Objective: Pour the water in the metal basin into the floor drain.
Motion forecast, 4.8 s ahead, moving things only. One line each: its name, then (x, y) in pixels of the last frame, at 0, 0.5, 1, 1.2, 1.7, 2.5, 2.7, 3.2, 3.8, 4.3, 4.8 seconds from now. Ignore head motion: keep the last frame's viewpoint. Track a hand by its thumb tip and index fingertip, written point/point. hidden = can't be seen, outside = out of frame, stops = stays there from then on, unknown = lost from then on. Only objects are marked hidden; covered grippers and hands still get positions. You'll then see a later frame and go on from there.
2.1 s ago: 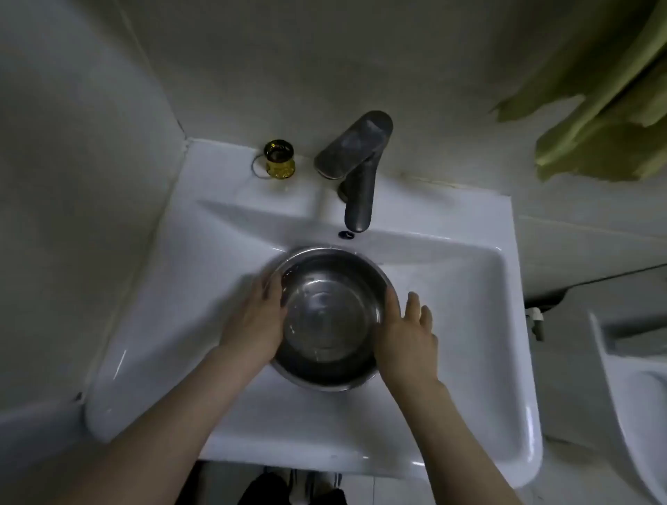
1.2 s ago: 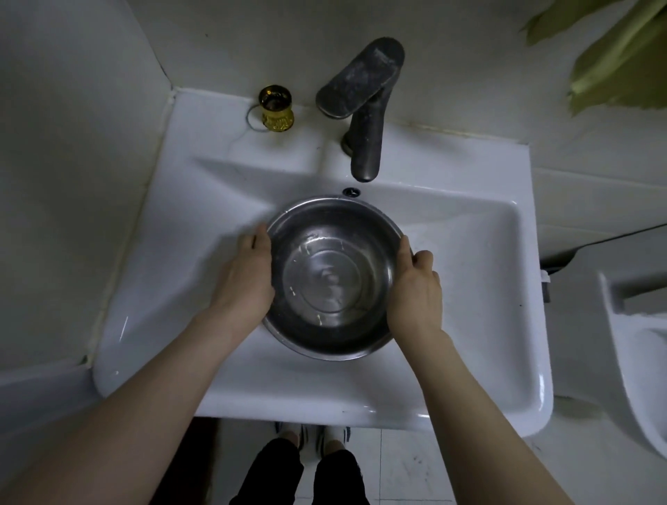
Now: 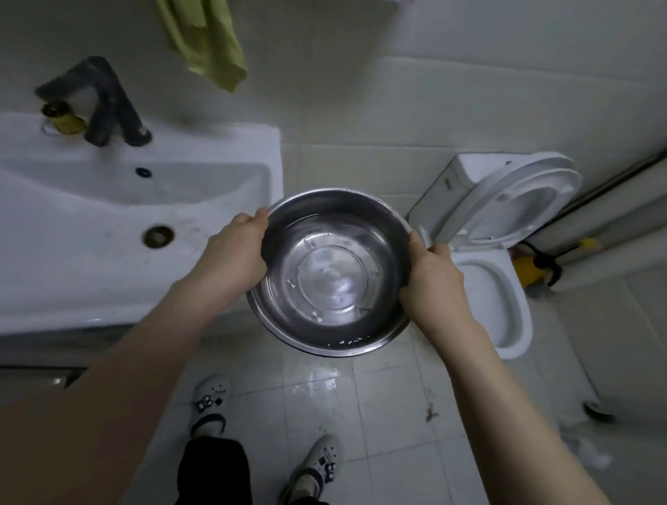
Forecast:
round stainless steel basin: (332, 272) (402, 289) (374, 293) (367, 298) (356, 290) (351, 284) (353, 286) stops
left hand: (253, 251)/(267, 204) (351, 287)/(348, 246) (343, 298)/(335, 276) (344, 300)/(333, 280) (329, 290)/(327, 273) (332, 283)/(326, 267) (335, 282)/(327, 268) (336, 285)/(330, 271) (336, 289)/(329, 277) stops
right hand: (418, 277)/(411, 224) (452, 282)/(444, 252) (405, 286)/(398, 266) (394, 291)/(388, 274) (382, 285)/(377, 270) (379, 279)/(371, 271) (381, 278)/(372, 272) (382, 275)/(374, 270) (380, 279)/(374, 276) stops

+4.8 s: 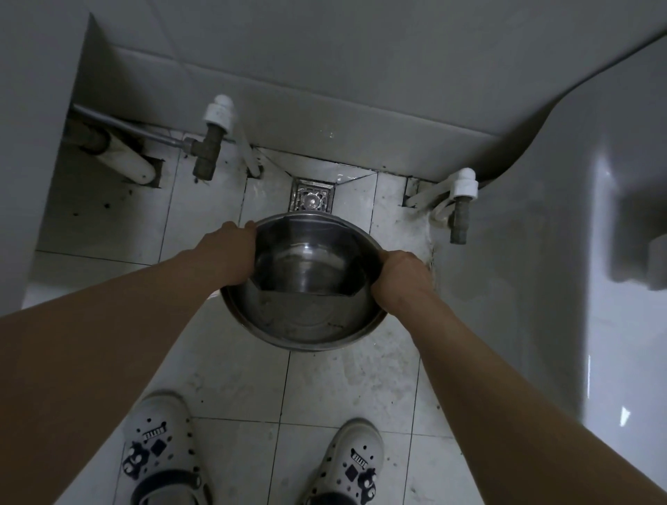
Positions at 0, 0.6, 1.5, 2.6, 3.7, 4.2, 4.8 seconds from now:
round stainless steel basin: (305, 282) (303, 280) (302, 272) (324, 269) (323, 255) (330, 266) (326, 257)
left hand: (254, 264)/(253, 230) (253, 257)/(250, 231) (250, 244)/(248, 220) (273, 251)/(268, 233) (272, 233)/(266, 181) (278, 239)/(276, 224) (270, 238)/(270, 234)
right hand: (383, 279)/(375, 263) (378, 276)/(375, 261) (373, 270)/(377, 255) (392, 237)/(391, 219) (399, 245)/(393, 193) (399, 233)/(400, 217) (392, 212)/(392, 216)

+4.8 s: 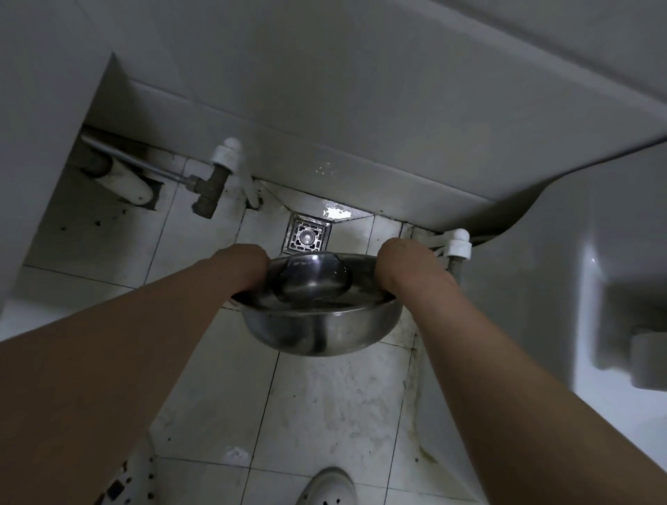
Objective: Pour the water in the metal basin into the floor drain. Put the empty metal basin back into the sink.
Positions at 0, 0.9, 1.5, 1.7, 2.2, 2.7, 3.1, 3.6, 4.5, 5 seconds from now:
round stainless steel basin: (318, 304) (311, 304) (307, 309) (300, 319) (304, 321) (336, 373) hidden hidden hidden hidden
left hand: (264, 279)/(263, 273) (255, 265)/(255, 263) (250, 269)/(254, 267) (248, 280)/(251, 274) (255, 293)/(249, 235) (190, 273)/(212, 136) unknown
right hand: (387, 268)/(386, 269) (381, 283)/(382, 281) (379, 290)/(379, 285) (369, 301)/(373, 293) (380, 316)/(383, 275) (555, 374)/(536, 246) unknown

